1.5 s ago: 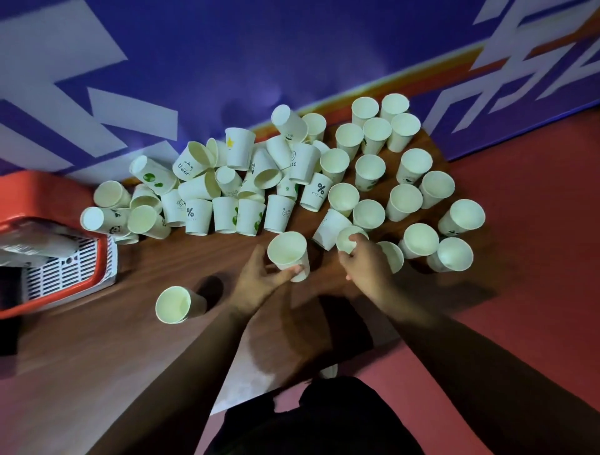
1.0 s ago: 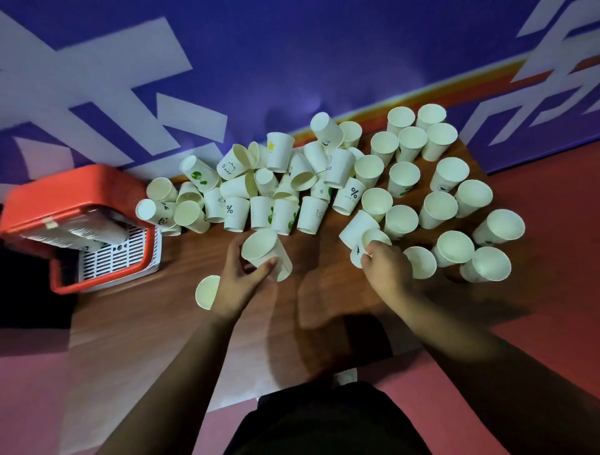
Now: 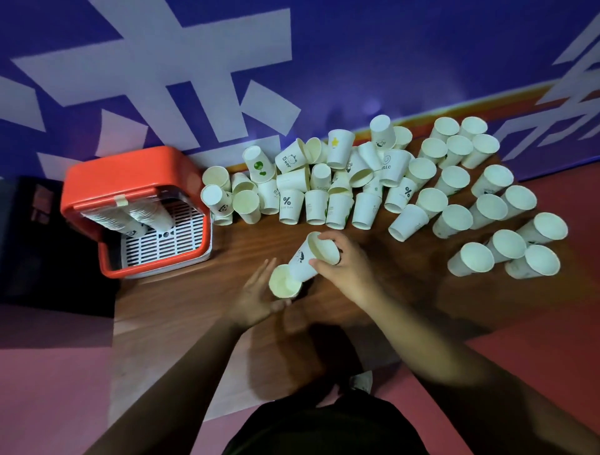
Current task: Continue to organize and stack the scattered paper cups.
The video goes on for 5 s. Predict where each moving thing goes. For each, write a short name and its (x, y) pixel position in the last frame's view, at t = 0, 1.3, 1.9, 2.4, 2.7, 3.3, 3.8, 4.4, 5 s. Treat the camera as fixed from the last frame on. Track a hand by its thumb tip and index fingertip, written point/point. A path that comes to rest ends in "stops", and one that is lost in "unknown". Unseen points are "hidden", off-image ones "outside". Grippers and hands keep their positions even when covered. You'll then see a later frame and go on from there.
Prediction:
white paper cup with line drawing: (409, 222) (409, 222) (406, 221) (402, 225) (364, 209) (223, 251) (234, 271) (275, 276) hidden
white paper cup: (471, 260) (471, 260) (465, 259) (460, 256) (425, 250) (287, 268) hidden hidden hidden
left hand: (294, 301)/(275, 258) (347, 264)/(343, 246) (409, 233)/(391, 218) (416, 233)/(395, 225) (384, 219)/(363, 206) (238, 261)/(198, 228) (242, 290)/(215, 253) (271, 289)/(259, 264) (260, 280)/(256, 266)
right hand: (311, 261)/(317, 239) (430, 270)/(440, 254) (471, 274)/(474, 265) (473, 267)/(479, 268) (436, 259)/(441, 256) (284, 284)/(288, 239) (267, 284)/(272, 255) (278, 276)/(279, 260) (305, 267)/(307, 253)

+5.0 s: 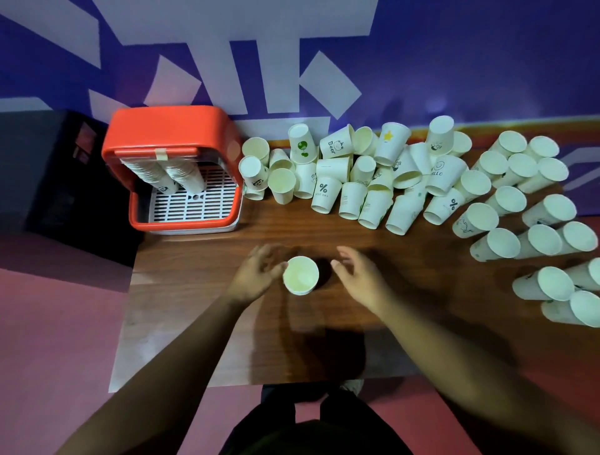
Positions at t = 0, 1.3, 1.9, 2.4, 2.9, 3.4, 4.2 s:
white paper cup with black logo: (282, 185) (272, 207) (296, 257) hidden hidden hidden hidden
paper cup with percent sign: (325, 194) (319, 200) (337, 203) (319, 246) (299, 273) hidden hidden
paper cup with panda face: (253, 173) (253, 173) (253, 173) (253, 173) (264, 247) (286, 227) (306, 271)
left hand: (284, 264)/(282, 249) (267, 210)/(262, 214) (296, 270)/(293, 232) (289, 278)/(281, 241) (251, 247)/(246, 244) (268, 221)/(267, 227) (305, 291)/(302, 247)
right hand: (333, 261)/(337, 246) (324, 190)/(328, 182) (339, 204)/(345, 204) (317, 250)/(327, 213) (293, 296)/(297, 251) (362, 214)/(376, 203) (373, 210)/(376, 205)

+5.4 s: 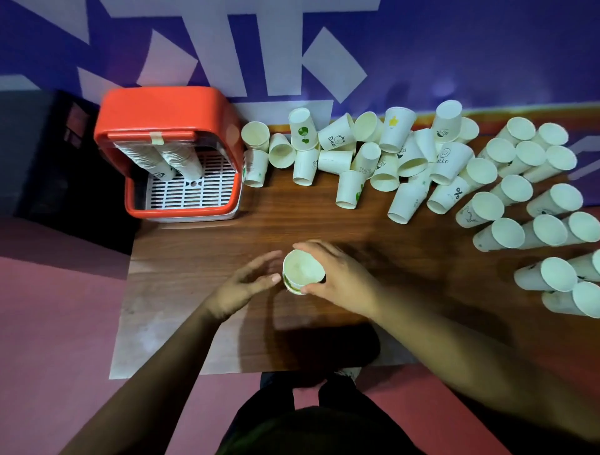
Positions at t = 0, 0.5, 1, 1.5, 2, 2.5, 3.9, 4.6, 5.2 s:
stack of white paper cups: (299, 282) (299, 282) (299, 282) (299, 282) (299, 282) (299, 282) (185, 200) (201, 172) (210, 160)
white paper cup with small green print: (350, 189) (350, 189) (350, 189) (352, 181) (321, 214) (303, 269) hidden hidden hidden
left hand: (284, 280)/(282, 254) (282, 267)/(285, 252) (337, 188)/(334, 192) (344, 178)/(338, 190) (311, 218)/(308, 200) (297, 289)/(286, 250) (170, 198)/(176, 187) (189, 186)/(189, 168) (195, 180)/(201, 168)
right hand: (303, 290)/(296, 246) (306, 281)/(312, 244) (364, 196)/(365, 198) (353, 189)/(357, 195) (327, 229)/(333, 195) (312, 282)/(311, 253) (184, 217)/(200, 181) (197, 191)/(214, 170) (209, 174)/(221, 162)

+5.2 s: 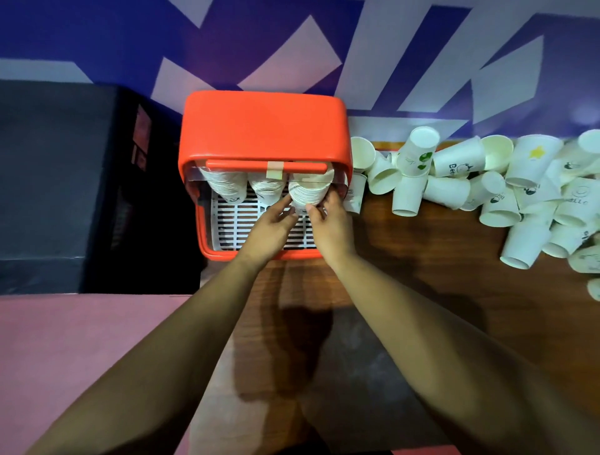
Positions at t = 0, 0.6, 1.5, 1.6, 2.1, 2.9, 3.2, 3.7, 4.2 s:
white paper cup with faint print: (355, 192) (355, 192) (354, 187) (361, 198) (389, 275) (447, 312) (452, 322) hidden hidden
white paper cup with small dark print: (408, 195) (408, 195) (406, 208) (407, 227) (423, 278) (426, 317) (433, 323) (423, 323) (423, 323)
white paper cup: (524, 244) (524, 244) (524, 244) (524, 244) (524, 244) (524, 244) (524, 244) (527, 246) (505, 256)
paper cup with green leaves: (418, 151) (418, 151) (418, 151) (418, 151) (418, 151) (418, 151) (418, 151) (418, 151) (413, 203)
left hand: (298, 216)/(297, 196) (294, 230)/(298, 220) (375, 223)/(359, 192) (379, 228)/(367, 205) (405, 276)/(385, 257) (464, 338)/(441, 286) (463, 343)/(449, 301) (437, 252)/(421, 227) (424, 205)/(401, 179)
right hand: (309, 206)/(319, 189) (352, 227)/(354, 209) (419, 220)/(427, 214) (423, 240)/(431, 231) (438, 279)/(448, 254) (442, 341)/(447, 303) (455, 347)/(463, 309) (524, 262)/(544, 257) (517, 262)/(528, 263)

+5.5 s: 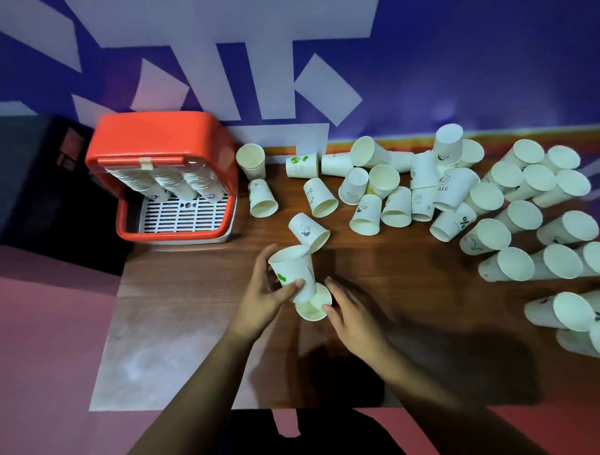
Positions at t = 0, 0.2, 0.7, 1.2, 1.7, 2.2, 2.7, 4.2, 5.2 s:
white paper cup with small dark print: (313, 303) (313, 303) (306, 309) (308, 309) (308, 309) (308, 309) (309, 305) (315, 320) (315, 320)
paper cup with green leaves: (293, 272) (312, 284) (311, 309) hidden hidden hidden hidden hidden hidden
paper cup with black cartoon print: (308, 232) (308, 232) (308, 232) (318, 220) (312, 225) (302, 275) hidden hidden hidden
paper cup with green leaves: (262, 198) (262, 198) (262, 198) (262, 198) (255, 192) (256, 215) (271, 270) hidden hidden
paper cup with bear print: (320, 197) (320, 197) (320, 197) (320, 197) (320, 197) (320, 197) (320, 197) (321, 195) (275, 230)
white paper cup with small panda print: (367, 215) (367, 215) (367, 215) (367, 215) (367, 215) (367, 215) (367, 215) (368, 208) (335, 257)
left hand: (303, 285)/(283, 249) (316, 303)/(302, 261) (304, 318)/(303, 285) (268, 230)/(266, 213) (255, 213)/(279, 196) (251, 207)/(263, 202) (257, 265)/(267, 259) (306, 205)/(316, 180) (285, 230)/(262, 203)
right hand: (325, 304)/(328, 281) (335, 290)/(337, 269) (320, 310)/(319, 288) (319, 235)/(338, 219) (312, 238)/(329, 221) (303, 294)/(321, 252) (291, 317)/(313, 270) (367, 211)/(380, 222) (331, 274)/(351, 250)

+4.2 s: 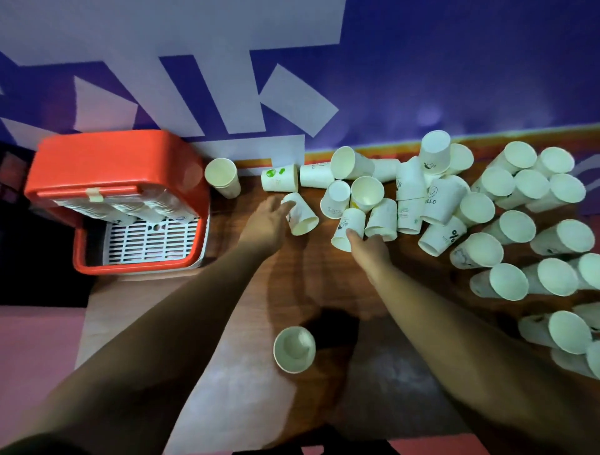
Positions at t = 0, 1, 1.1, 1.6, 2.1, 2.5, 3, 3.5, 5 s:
white paper cup with small dark print: (294, 349) (294, 349) (294, 349) (294, 349) (294, 349) (294, 349) (291, 352) (302, 338) (302, 338)
paper cup with bear print: (299, 213) (248, 259) (235, 269) (212, 319) (288, 347) (286, 346) (291, 335) hidden hidden
white paper cup with small panda print: (349, 229) (314, 299) (304, 317) (289, 358) hidden hidden hidden hidden hidden
paper cup with green spots: hidden hidden hidden (500, 286) (500, 286) (500, 286) (500, 286) (500, 286) (456, 315)
white paper cup with dark logo: hidden (554, 333) (554, 333) (554, 333) (554, 333) (554, 333) (554, 333) (554, 333) (513, 334)
left hand: (282, 226)/(292, 198) (257, 262)/(231, 231) (243, 271)/(216, 243) (217, 339)/(193, 305) (290, 381)/(274, 329) (284, 379)/(273, 327) (289, 366)/(284, 316) (303, 354)/(287, 301) (456, 326)/(452, 331)
right hand: (349, 229)/(364, 238) (308, 312)/(330, 280) (299, 338)/(315, 293) (283, 401)/(273, 335) (297, 360)/(295, 334) (296, 371)/(296, 336) (297, 354)/(307, 325) (348, 350)/(353, 323) (517, 344)/(526, 346)

